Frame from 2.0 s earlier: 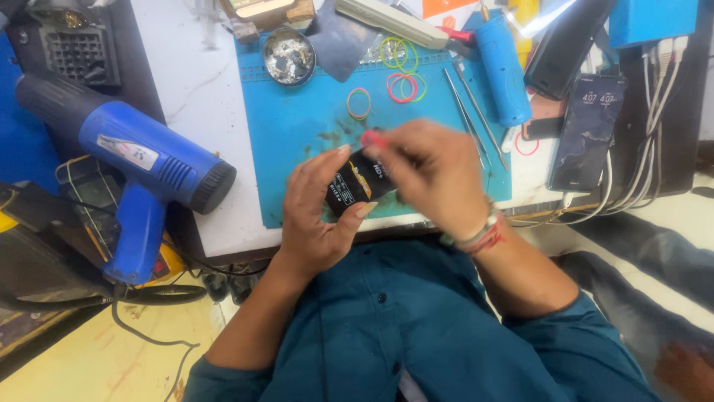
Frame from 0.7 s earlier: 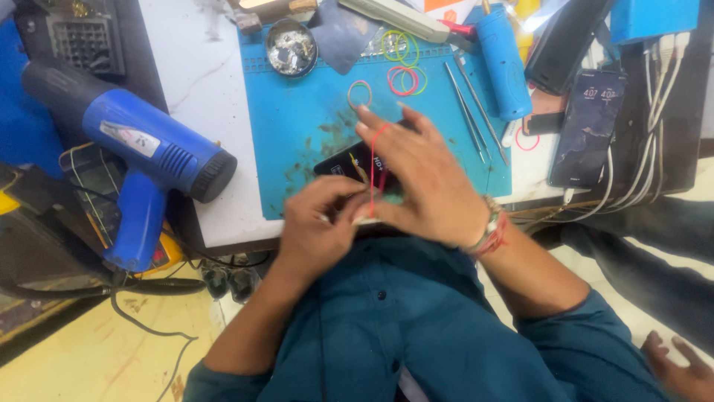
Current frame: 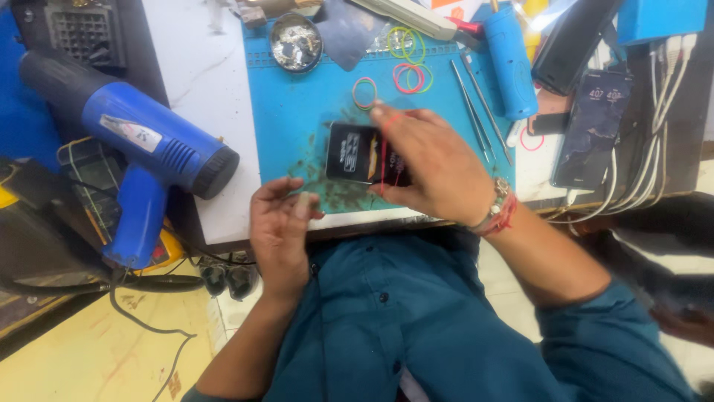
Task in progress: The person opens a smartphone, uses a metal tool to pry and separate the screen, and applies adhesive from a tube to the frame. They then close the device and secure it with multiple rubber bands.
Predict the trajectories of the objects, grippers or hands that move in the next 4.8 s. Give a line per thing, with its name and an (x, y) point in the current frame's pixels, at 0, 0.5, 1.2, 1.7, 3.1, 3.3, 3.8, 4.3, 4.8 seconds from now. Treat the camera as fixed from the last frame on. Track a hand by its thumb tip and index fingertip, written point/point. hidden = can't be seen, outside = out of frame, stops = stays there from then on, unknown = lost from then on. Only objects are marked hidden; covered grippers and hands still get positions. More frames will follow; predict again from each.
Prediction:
black smartphone with printed screen film: (377, 155) (374, 173) (392, 190) (374, 193) (283, 157) (332, 149) (324, 158) (340, 169) (340, 169)
pink rubber band: (384, 160) (414, 183) (417, 191) (371, 213) (301, 149) (304, 134) (288, 124) (277, 171) (277, 171)
yellow rubber band: hidden hidden hidden hidden hidden (424, 107) (424, 107) (433, 112) (385, 205)
left hand: (306, 203)/(292, 179) (368, 184)/(373, 160) (371, 204)/(379, 176) (373, 203)/(376, 190) (295, 120)/(312, 103) (332, 139)/(339, 123) (306, 133)/(319, 116) (306, 214)/(322, 215) (360, 174)/(365, 167)
right hand: (376, 193)/(376, 110) (391, 197)/(423, 118) (419, 200)/(418, 173) (397, 240)/(388, 168) (456, 117)/(423, 128) (456, 103)/(441, 63) (442, 98)/(446, 82) (449, 125)/(456, 117) (438, 212)/(426, 211)

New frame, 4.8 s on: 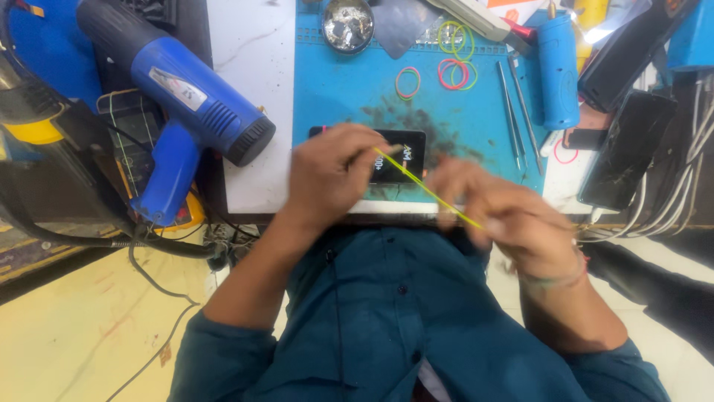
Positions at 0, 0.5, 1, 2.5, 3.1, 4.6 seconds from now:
black smartphone with printed screen film: (368, 155) (376, 153) (420, 154) (408, 169) (418, 178) (418, 191)
pink rubber band: (325, 131) hidden hidden hidden (393, 215) (399, 223)
yellow rubber band: (428, 189) (496, 164) (457, 153) (439, 166) (459, 165) (461, 179)
left hand: (389, 160)/(396, 154) (399, 188)/(394, 123) (406, 168)/(408, 136) (401, 173)/(408, 155) (407, 176)/(413, 163) (405, 181)/(416, 171)
right hand: (467, 207)/(457, 204) (463, 173)/(492, 122) (440, 163)/(441, 140) (435, 161)/(437, 153) (451, 162)/(454, 144) (449, 183)/(456, 164)

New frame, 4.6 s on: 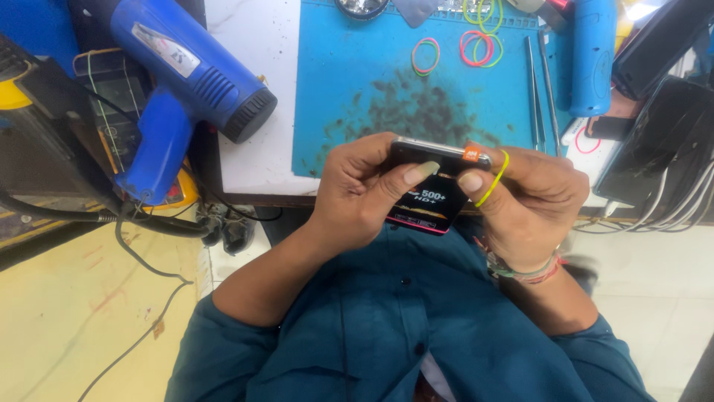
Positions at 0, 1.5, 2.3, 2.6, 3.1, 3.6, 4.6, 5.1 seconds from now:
black smartphone with printed screen film: (433, 184) (399, 147) (396, 135) (400, 137) (404, 137) (401, 127) (446, 147) (364, 170)
pink rubber band: (416, 224) (408, 221) (413, 201) (419, 199) (430, 193) (410, 197) (352, 205) (315, 211)
yellow rubber band: (495, 179) (495, 149) (455, 178) (463, 174) (469, 165) (452, 171) (489, 142) (421, 147)
left hand: (419, 172)/(432, 161) (380, 100)/(406, 87) (379, 85)/(396, 73) (383, 89)/(395, 76) (385, 96)/(394, 76) (388, 94)/(404, 78) (444, 166)/(444, 128) (381, 144)/(405, 125)
right hand: (467, 176)/(476, 155) (491, 130)/(457, 122) (442, 160)/(428, 171) (450, 156)/(433, 172) (460, 145)/(433, 162) (446, 160)/(430, 168) (486, 140)/(478, 112) (470, 222)/(461, 187)

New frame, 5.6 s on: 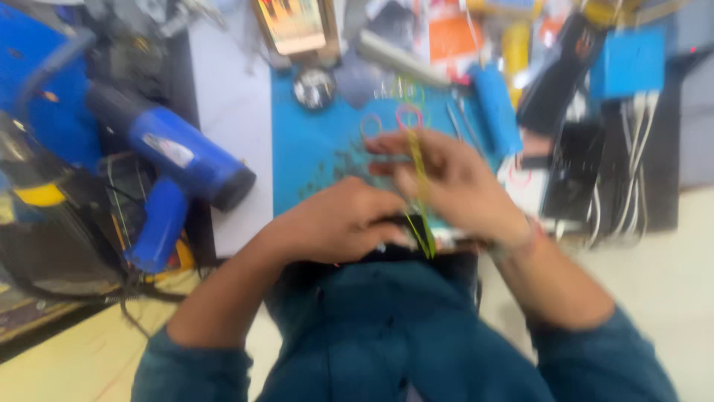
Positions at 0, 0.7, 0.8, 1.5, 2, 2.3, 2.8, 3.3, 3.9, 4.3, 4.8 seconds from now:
black smartphone with printed screen film: (379, 237) (322, 186) (352, 184) (356, 206) (336, 161) (336, 161) (336, 161) (343, 165) (346, 170) (352, 178) (339, 166)
pink rubber band: (304, 250) (311, 239) (359, 239) (329, 249) (362, 202) (364, 201) (367, 200) (370, 198) (363, 210) (373, 220) (359, 216)
yellow rubber band: (422, 201) (367, 156) (385, 147) (376, 174) (316, 129) (316, 129) (316, 129) (335, 121) (351, 130) (373, 161) (325, 99)
orange-pink rubber band: (370, 126) (370, 126) (370, 126) (370, 126) (380, 112) (385, 150) (439, 200) (458, 180) (366, 154) (384, 148) (353, 175)
left hand: (400, 235)/(408, 221) (338, 163)/(355, 148) (342, 149)/(357, 134) (365, 178)/(380, 175) (314, 166)/(289, 132) (378, 179)/(366, 143) (395, 199)/(393, 195) (378, 218)/(324, 116) (382, 211)/(340, 128) (381, 214)/(372, 172) (379, 226)/(320, 115)
right hand: (415, 170)/(383, 143) (447, 190)/(423, 200) (476, 163)/(455, 152) (410, 140)/(409, 133) (387, 119)/(388, 107) (398, 149)/(398, 136) (453, 209)/(445, 193) (438, 185)/(447, 149) (352, 167)/(360, 114) (371, 189)/(374, 115) (379, 250)/(369, 226)

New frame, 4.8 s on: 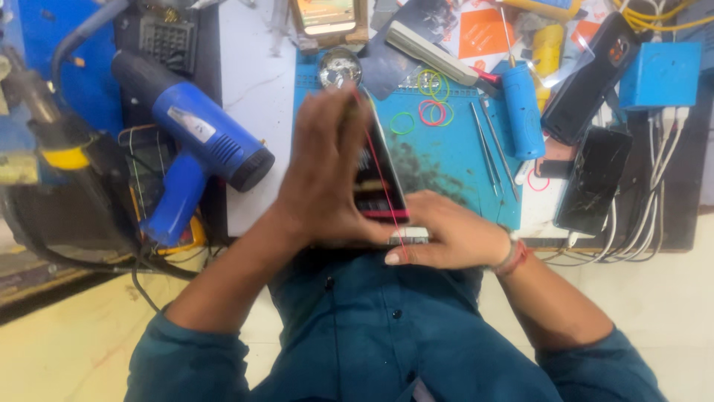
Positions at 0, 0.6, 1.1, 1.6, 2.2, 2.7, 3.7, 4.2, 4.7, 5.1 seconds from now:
black smartphone with printed screen film: (371, 162) (373, 114) (391, 187) (370, 181) (364, 173) (364, 173) (364, 173) (370, 172) (400, 202) (345, 117)
pink rubber band: (384, 213) (398, 167) (393, 237) (418, 173) (363, 134) (363, 134) (363, 134) (382, 133) (405, 168) (316, 73)
yellow rubber band: (366, 95) (347, 58) (402, 139) (322, 183) (363, 216) (363, 216) (363, 216) (379, 215) (397, 248) (383, 159)
orange-pink rubber band: (382, 173) (408, 153) (408, 184) (368, 160) (349, 170) (349, 170) (349, 170) (342, 162) (335, 152) (328, 143)
green rubber band: (403, 123) (403, 123) (403, 123) (403, 123) (415, 138) (390, 188) (370, 234) (449, 215) (419, 185) (378, 155)
left hand: (400, 227)/(360, 110) (423, 193)/(327, 30) (399, 244)/(419, 137) (337, 175)/(347, 164) (347, 237)/(334, 187) (352, 240)/(341, 213) (341, 216)/(343, 204) (381, 235)/(375, 120) (409, 246)/(420, 157) (402, 185)/(291, 56)
right hand: (397, 251)/(389, 226) (578, 231)/(477, 192) (420, 172)/(412, 153) (431, 138)/(429, 129) (423, 146)/(429, 141) (394, 198)/(399, 188) (415, 251)/(408, 252) (414, 230)/(449, 167) (402, 214)/(418, 136) (448, 249)/(446, 268)

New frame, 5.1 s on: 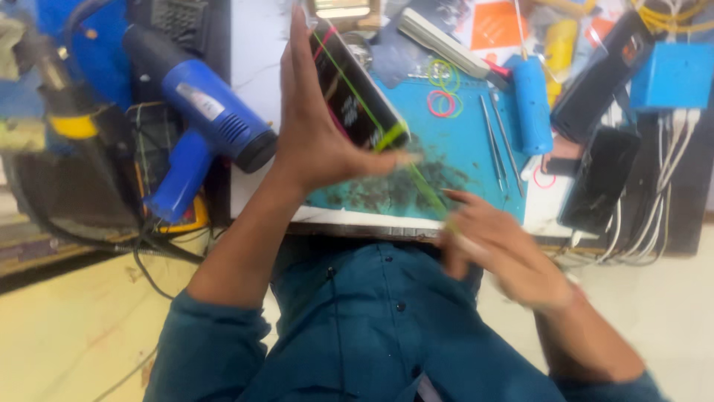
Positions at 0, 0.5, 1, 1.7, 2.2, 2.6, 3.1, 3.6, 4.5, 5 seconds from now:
black smartphone with printed screen film: (351, 92) (418, 142) (379, 151) (423, 170) (425, 175) (428, 180) (388, 158) (394, 152) (390, 157) (414, 177)
pink rubber band: (324, 45) (416, 82) (355, 125) (371, 167) (374, 173) (379, 179) (351, 162) hidden hidden hidden
yellow rubber band: (389, 137) (429, 215) (409, 167) (493, 169) (495, 175) (497, 175) (433, 152) (434, 154) (431, 155) (454, 182)
orange-pink rubber band: (334, 117) (391, 182) (369, 160) (420, 162) (422, 166) (427, 167) (391, 177) (398, 171) (396, 173) (414, 193)
green rubber band: (385, 132) (417, 141) (383, 150) (436, 167) (435, 171) (436, 172) (392, 150) (401, 143) (400, 146) (425, 175)
pink rubber band: (442, 103) (442, 103) (442, 103) (442, 103) (442, 103) (442, 103) (442, 103) (460, 96) (471, 167) (434, 189)
left hand: (407, 166)/(297, 24) (430, 226)/(394, 71) (425, 203)/(329, 111) (389, 176)/(390, 162) (393, 183)/(392, 168) (392, 184)/(394, 170) (365, 155)/(366, 143) (366, 145)/(364, 123) (391, 196)/(384, 128) (394, 194)/(418, 147)
right hand: (452, 233)/(449, 253) (415, 225)/(436, 141) (418, 184)/(417, 164) (441, 175)/(463, 161) (440, 179)/(468, 165) (441, 180)/(469, 170) (455, 118)/(459, 107) (455, 99)/(468, 89) (426, 187)/(477, 108) (433, 211)/(437, 184)

